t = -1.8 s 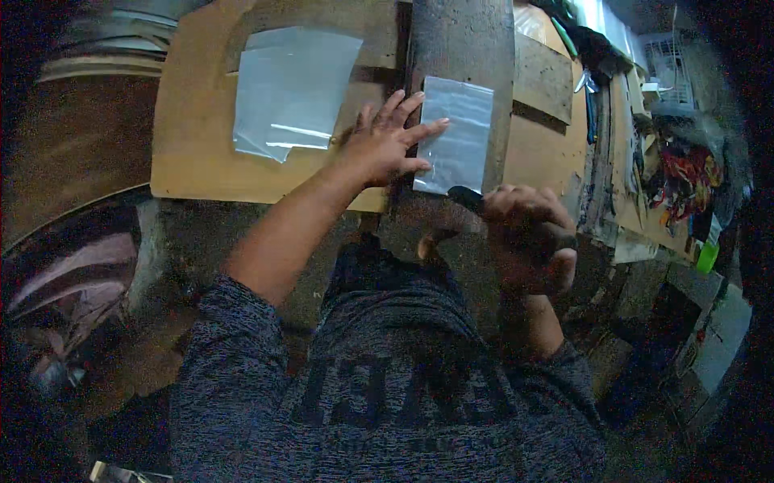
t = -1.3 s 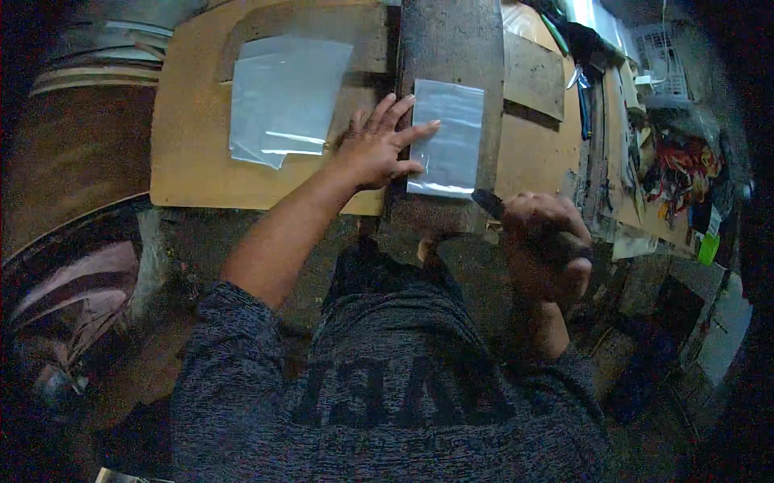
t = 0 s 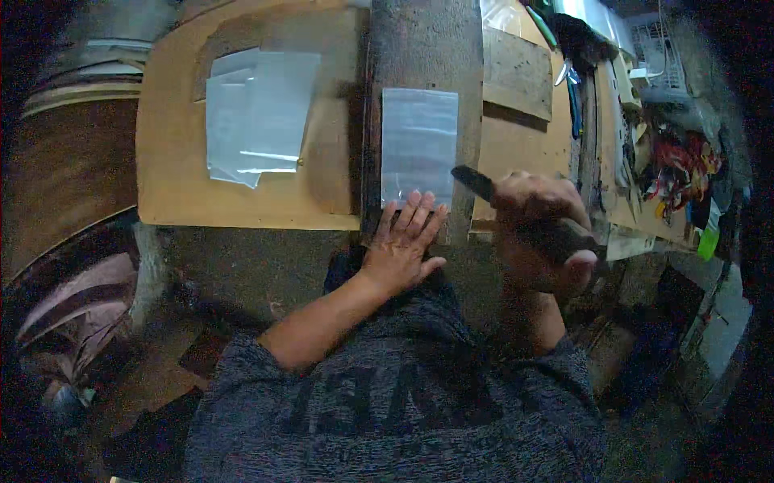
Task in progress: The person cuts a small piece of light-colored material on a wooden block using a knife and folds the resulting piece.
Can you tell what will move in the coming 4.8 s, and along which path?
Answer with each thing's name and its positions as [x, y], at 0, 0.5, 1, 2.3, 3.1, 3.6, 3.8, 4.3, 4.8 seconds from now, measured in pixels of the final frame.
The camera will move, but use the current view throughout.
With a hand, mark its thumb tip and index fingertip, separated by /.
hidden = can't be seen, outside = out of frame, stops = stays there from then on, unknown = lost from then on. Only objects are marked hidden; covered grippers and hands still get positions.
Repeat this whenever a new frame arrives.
dark knife with wooden handle: [508, 203] [511, 123] [425, 176] [498, 174] [518, 109] [505, 96] [504, 107] [515, 105] [515, 105]
small clear plastic bag: [420, 147] [416, 143] [410, 142] [415, 148] [449, 190] stops
left hand: [442, 263]/[443, 210] [444, 266]/[444, 211] [447, 268]/[445, 212] [445, 263]/[444, 211] [409, 232]/[393, 189] [413, 225]/[394, 184] [413, 222]/[390, 183] [434, 230]/[416, 192] [429, 229]/[416, 191]
right hand: [595, 289]/[544, 200] [628, 180]/[553, 118] [557, 272]/[487, 191] [523, 235]/[499, 159] [502, 133]/[513, 115] [505, 141]/[498, 118] [495, 159]/[498, 130] [455, 193]/[472, 171] [457, 184]/[471, 177]

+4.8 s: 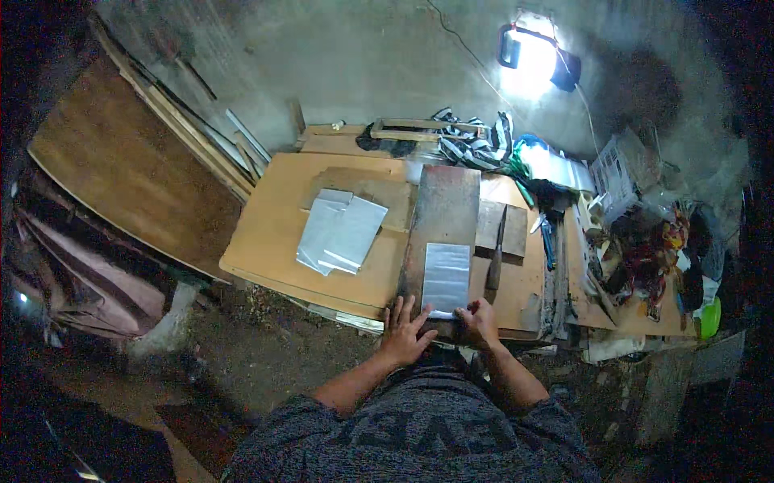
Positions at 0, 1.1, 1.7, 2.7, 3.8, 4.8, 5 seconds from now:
dark knife with wooden handle: [498, 249] [498, 249] [498, 249] [498, 249] [498, 246] [498, 234] [501, 232]
small clear plastic bag: [446, 281] [420, 289] [424, 304] [426, 259] [433, 241] stops
left hand: [434, 333]/[428, 305] [413, 297]/[416, 288] [422, 305]/[428, 300] [438, 309]/[438, 283] [449, 303]/[448, 273] [448, 297]/[445, 267] [448, 297]/[445, 266]
right hand: [459, 309]/[471, 306] [443, 307]/[450, 294] [450, 297]/[446, 297] [468, 267]/[478, 260] [493, 274]/[505, 262] [488, 264]/[495, 247] [499, 259]/[505, 246]

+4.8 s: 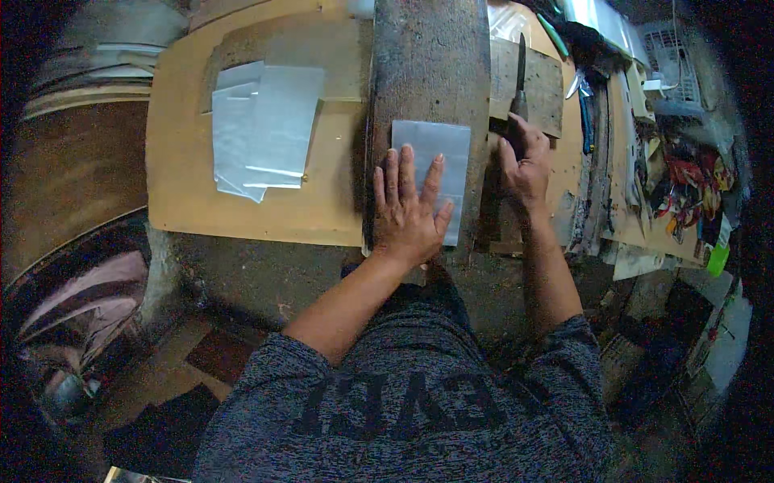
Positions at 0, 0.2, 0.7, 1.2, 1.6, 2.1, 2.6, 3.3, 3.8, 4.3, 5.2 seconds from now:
dark knife with wooden handle: [520, 97] [530, 100] [592, 90] [520, 115] [497, 81] [416, 157] [430, 156] [495, 150] [473, 169] [433, 161] [496, 182]
left hand: [449, 202]/[440, 157] [449, 202]/[441, 157] [450, 201]/[443, 159] [451, 203]/[443, 158] [451, 204]/[445, 159] [452, 204]/[442, 159] [454, 203]/[442, 158] [451, 203]/[444, 158] [454, 207]/[453, 169] [452, 205]/[450, 172] [452, 208]/[454, 176]
right hand: [504, 142]/[515, 116] [527, 143]/[534, 122] [618, 159]/[627, 140] [578, 124]/[600, 107] [593, 88]/[515, 34] [557, 230]/[482, 128] [547, 238]/[482, 128] [601, 249]/[538, 140] [585, 318]/[525, 167] [567, 246]/[486, 144] [600, 291]/[548, 195]

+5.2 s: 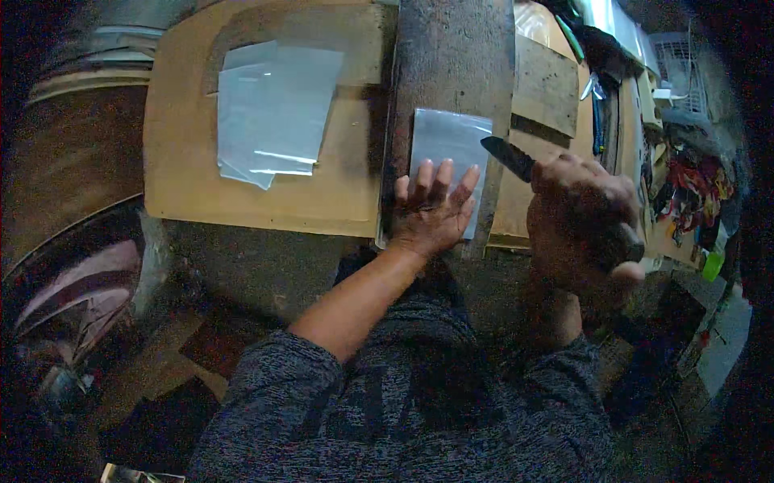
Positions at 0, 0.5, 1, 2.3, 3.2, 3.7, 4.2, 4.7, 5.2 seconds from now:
dark knife with wooden handle: [542, 179] [471, 160] [521, 175] [513, 194] [496, 215] [490, 209] [535, 215] [524, 227] [484, 224]
left hand: [468, 202]/[473, 170] [471, 205]/[467, 179] [468, 202]/[474, 170] [467, 208]/[469, 188] [455, 229]/[467, 205] [456, 230]/[469, 203] [455, 229]/[471, 202] [456, 229]/[470, 203] [459, 232]/[464, 206]
right hand: [629, 288]/[586, 195] [591, 257]/[521, 148] [620, 256]/[566, 165] [601, 262]/[545, 173] [593, 310]/[544, 224] [577, 314]/[539, 200] [615, 285]/[564, 211] [605, 309]/[563, 227] [559, 300]/[510, 199]

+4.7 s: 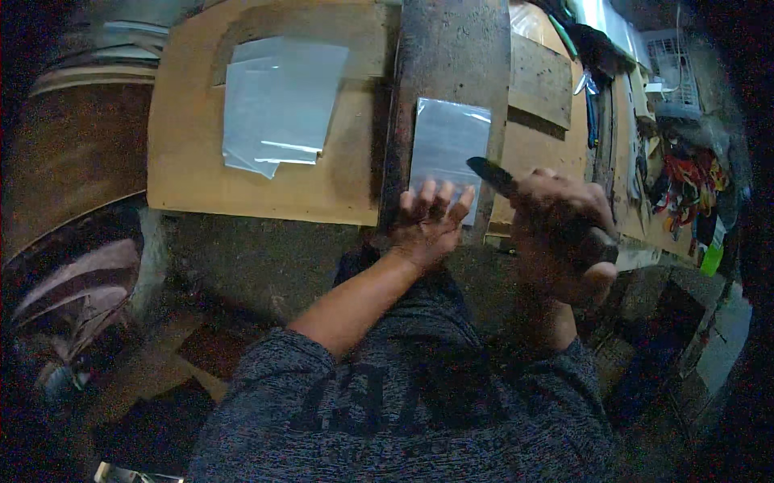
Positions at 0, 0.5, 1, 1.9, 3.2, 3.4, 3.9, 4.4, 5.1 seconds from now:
dark knife with wooden handle: [522, 196] [484, 194] [522, 202] [514, 217] [531, 222] [482, 233] [484, 225] [513, 230] [526, 246]
left hand: [455, 219]/[469, 192] [459, 222]/[463, 196] [456, 218]/[470, 191] [451, 257]/[456, 216] [451, 257]/[457, 215] [450, 256]/[452, 219] [452, 256]/[456, 216] [451, 256]/[456, 214] [452, 266]/[453, 222]
right hand: [607, 270]/[560, 197] [561, 263]/[507, 172] [592, 285]/[552, 197] [591, 308]/[548, 232] [598, 294]/[565, 229] [571, 331]/[528, 249] [542, 309]/[504, 230] [574, 293]/[543, 227] [585, 341]/[553, 262]

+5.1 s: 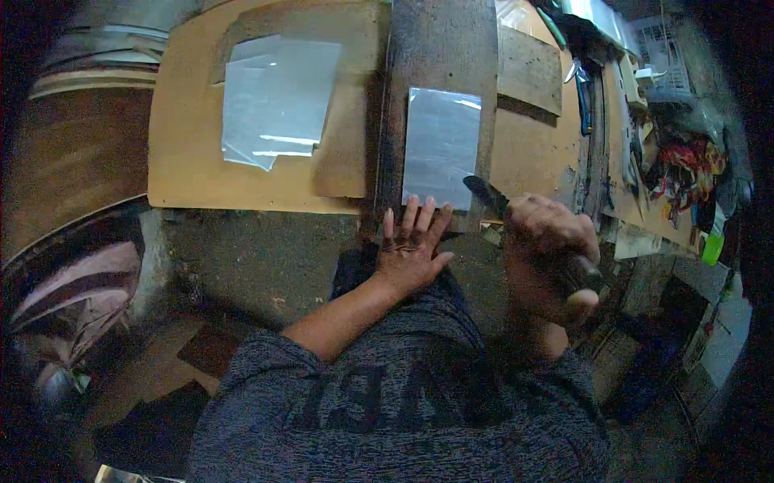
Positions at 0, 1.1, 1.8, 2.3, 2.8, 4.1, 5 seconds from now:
dark knife with wooden handle: [515, 215] [504, 211] [487, 222] [455, 218] [487, 219] [450, 237] [495, 228]
left hand: [448, 256]/[447, 210] [448, 256]/[448, 211] [448, 257]/[445, 212] [446, 255]/[440, 219] [450, 257]/[447, 212] [424, 180]/[433, 138] [418, 181]/[429, 140]
right hand: [584, 309]/[544, 232] [572, 285]/[532, 224] [560, 311]/[520, 242] [497, 309]/[469, 220] [547, 305]/[510, 229] [516, 313]/[479, 236] [568, 309]/[531, 245]

